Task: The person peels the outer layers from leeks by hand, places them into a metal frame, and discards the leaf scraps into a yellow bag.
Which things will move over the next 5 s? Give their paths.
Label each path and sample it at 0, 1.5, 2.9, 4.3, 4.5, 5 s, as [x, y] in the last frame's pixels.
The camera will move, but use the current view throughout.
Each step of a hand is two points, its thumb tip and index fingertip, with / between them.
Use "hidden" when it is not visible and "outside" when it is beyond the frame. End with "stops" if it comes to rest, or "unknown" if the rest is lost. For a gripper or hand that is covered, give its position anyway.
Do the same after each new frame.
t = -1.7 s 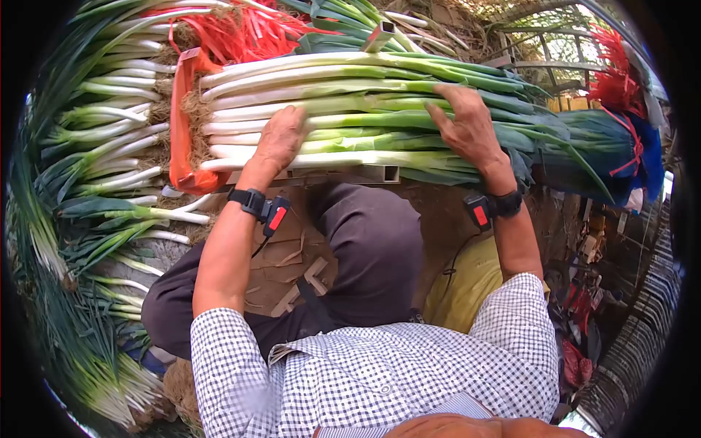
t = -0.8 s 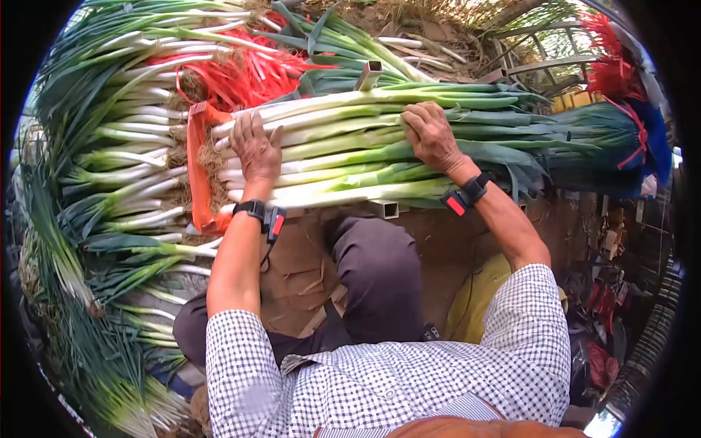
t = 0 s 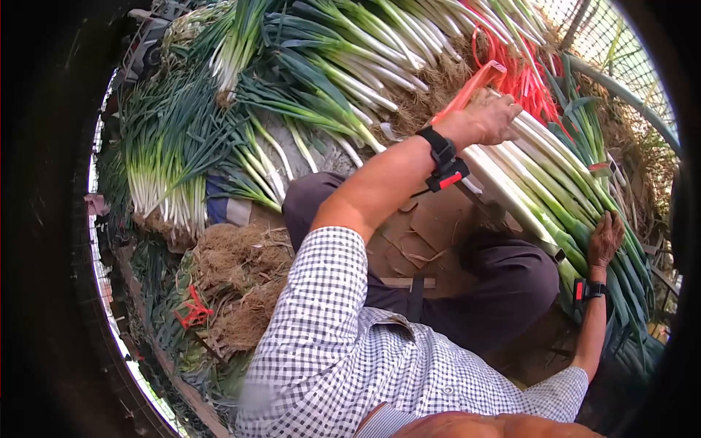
large leek with thick white stalk: [259, 157] [269, 160] [276, 139] [317, 168] [341, 169] [325, 161]
left hand: [516, 139]/[516, 111] [289, 195]/[286, 198] [301, 170]/[309, 165] [269, 171]/[290, 160] [288, 157]/[301, 150] [280, 170]/[296, 161]
right hand: [604, 219]/[609, 210] [418, 173]/[419, 172] [289, 165]/[294, 169] [414, 224]/[409, 206] [415, 215]/[406, 196] [423, 234]/[429, 215]

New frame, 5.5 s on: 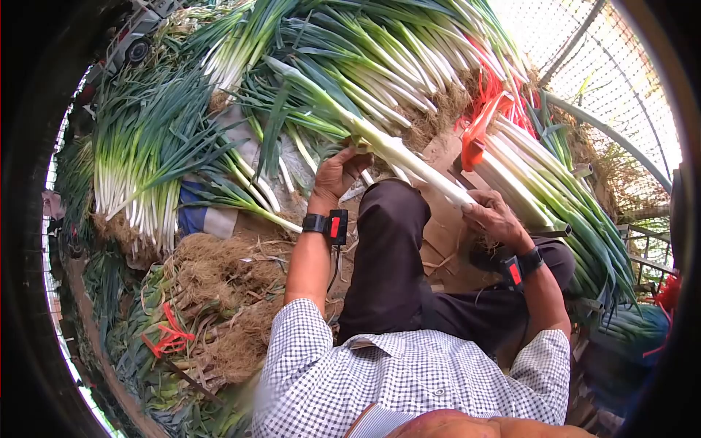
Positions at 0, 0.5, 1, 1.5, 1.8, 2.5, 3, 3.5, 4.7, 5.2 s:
large leek with thick white stalk: [375, 137] [384, 137] [372, 107] [332, 54] [367, 51] [343, 127] [327, 129] [341, 134] [335, 175] [343, 175]
peeled pale outer leek layers: hidden [302, 195] [271, 172] [344, 123] [383, 194] [391, 200] [328, 153] [214, 182] [240, 251] [232, 235]
left hand: [353, 147]/[361, 139] [283, 191]/[288, 185] [287, 181]/[284, 174] [370, 123]/[346, 109] [411, 154]/[401, 142] [410, 178]/[406, 163] [333, 148]/[336, 151] [207, 175]/[214, 152] [244, 226]/[248, 222] [224, 208]/[224, 200]
right hand: [466, 205]/[461, 212] [469, 174]/[456, 168] [482, 109]/[451, 90] unknown

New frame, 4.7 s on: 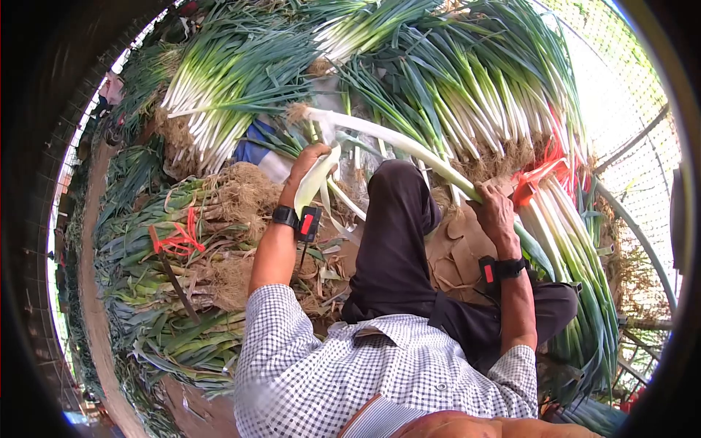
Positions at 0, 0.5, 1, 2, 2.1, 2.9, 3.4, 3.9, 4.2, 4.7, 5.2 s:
large leek with thick white stalk: [422, 154] [428, 156] [463, 158] [498, 116] [490, 115] [579, 138] hidden hidden [604, 272] [601, 251] [597, 254]
peeled pale outer leek layers: [318, 175] [315, 161] [200, 137] [444, 164] [447, 166] [436, 173] [471, 206] [490, 234] [506, 234] [551, 215] [558, 219]
left hand: [334, 156]/[337, 155] [320, 136]/[324, 130] [193, 115]/[195, 112] [471, 127]/[470, 117] [478, 133]/[475, 119] [452, 142]/[449, 142] [497, 189]/[492, 183] [513, 227]/[504, 225] [528, 222]/[522, 222] [572, 196]/[568, 198] [574, 198]/[571, 201]
right hand: [472, 205]/[476, 187] [481, 196]/[482, 184] [498, 209]/[503, 201] [505, 169]/[503, 167] [501, 173]/[501, 169] [572, 163]/[569, 159] unknown

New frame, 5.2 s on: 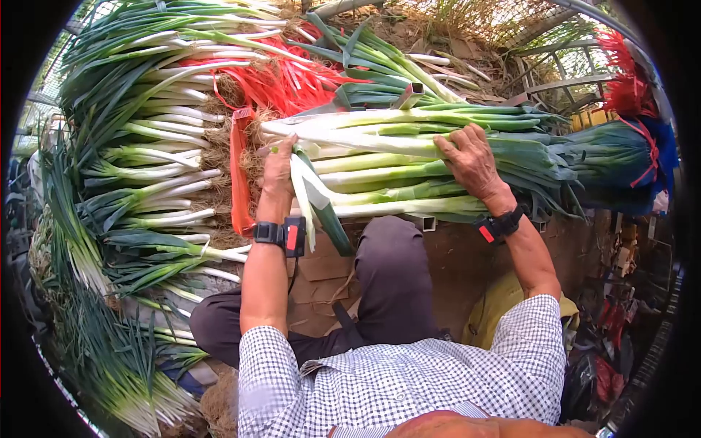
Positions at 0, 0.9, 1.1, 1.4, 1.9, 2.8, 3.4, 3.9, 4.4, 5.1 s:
large leek with thick white stalk: [405, 145] [392, 120] [393, 122] [406, 122] [404, 118] [392, 130] [405, 145] [399, 148] [394, 155] [420, 149]
peeled pale outer leek layers: [311, 192] [315, 187] [315, 185] [316, 183] [316, 178] [309, 180] [311, 189] [302, 204] [319, 248] [300, 203]
left hand: [293, 137]/[297, 144] [292, 131]/[297, 136] [292, 133]/[296, 141] [291, 131]/[296, 138] [289, 125]/[293, 130] [286, 125]/[293, 135] [286, 136]/[294, 144] [281, 148]/[293, 157] [317, 204]/[309, 201] [311, 157]/[289, 151]
right hand: [451, 153]/[440, 140] [440, 117]/[435, 108] [445, 129]/[439, 116] [474, 137]/[474, 124] [476, 127]/[479, 110] [482, 144]/[478, 129] [462, 164]/[462, 132] [478, 166]/[471, 136] [479, 163]/[473, 134] [459, 143]/[463, 137]

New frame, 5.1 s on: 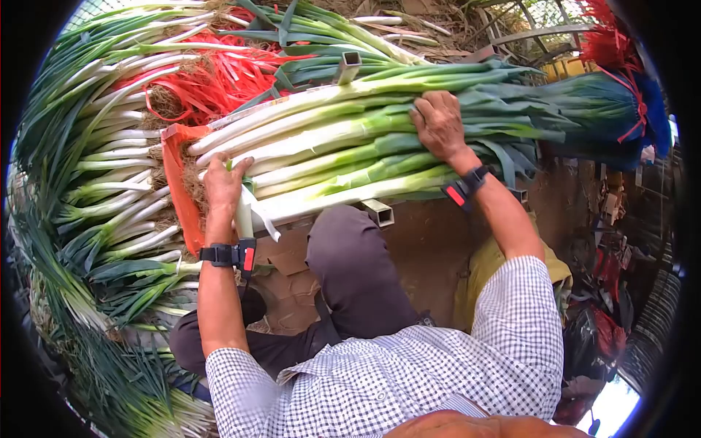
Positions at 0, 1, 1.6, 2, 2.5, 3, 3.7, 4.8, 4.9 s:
peeled pale outer leek layers: [249, 210] [298, 402] [322, 342] [589, 316] [530, 299] hidden hidden hidden hidden
torn dark green leek leaves: hidden hidden hidden hidden hidden [497, 155] [436, 240] [517, 233] [610, 239]
left hand: [249, 159]/[227, 156] outside/[219, 402] [300, 345]/[295, 292] [575, 378]/[596, 315] [347, 209]/[336, 186] [321, 182]/[301, 156] [325, 170]/[310, 137] stops
right hand: [414, 114]/[418, 106] outside/[231, 421] [321, 378]/[314, 367] [580, 312]/[605, 318] [525, 299]/[539, 287] [510, 175]/[521, 168] [458, 260]/[443, 248] [562, 228]/[558, 214] [637, 256]/[637, 244]

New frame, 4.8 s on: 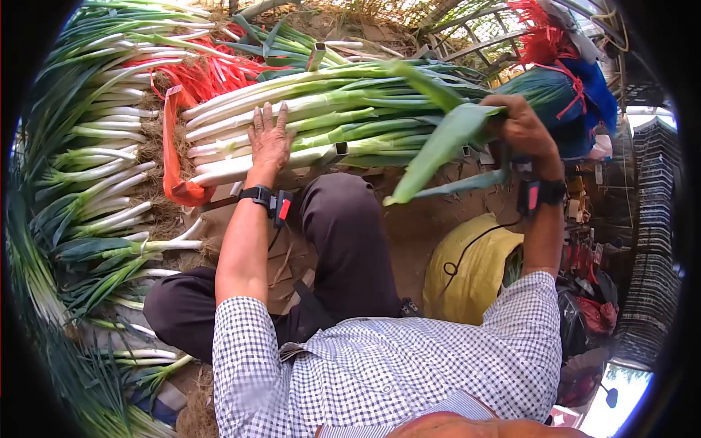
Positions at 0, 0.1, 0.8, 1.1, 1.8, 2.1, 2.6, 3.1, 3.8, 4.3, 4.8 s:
torn dark green leek leaves: [451, 134] [544, 139] [508, 285] hidden hidden hidden hidden hidden hidden hidden hidden
slender leek with curved stalk: [162, 373] [162, 373] [162, 373] [162, 373] [162, 373] [162, 373] [166, 375] outside hidden hidden [70, 377]
left hand: [292, 133]/[283, 105] [294, 132]/[284, 104] [263, 128]/[258, 101] [159, 159]/[143, 132] [224, 336]/[230, 336] [206, 332]/[217, 332] [203, 335]/[206, 334] unknown
right hand: [485, 117]/[479, 111] [576, 141]/[572, 134] [487, 292]/[489, 292] [462, 254]/[468, 242] [523, 214]/[527, 209] [424, 124]/[422, 103] [339, 134]/[337, 112] [99, 354]/[81, 352] unknown

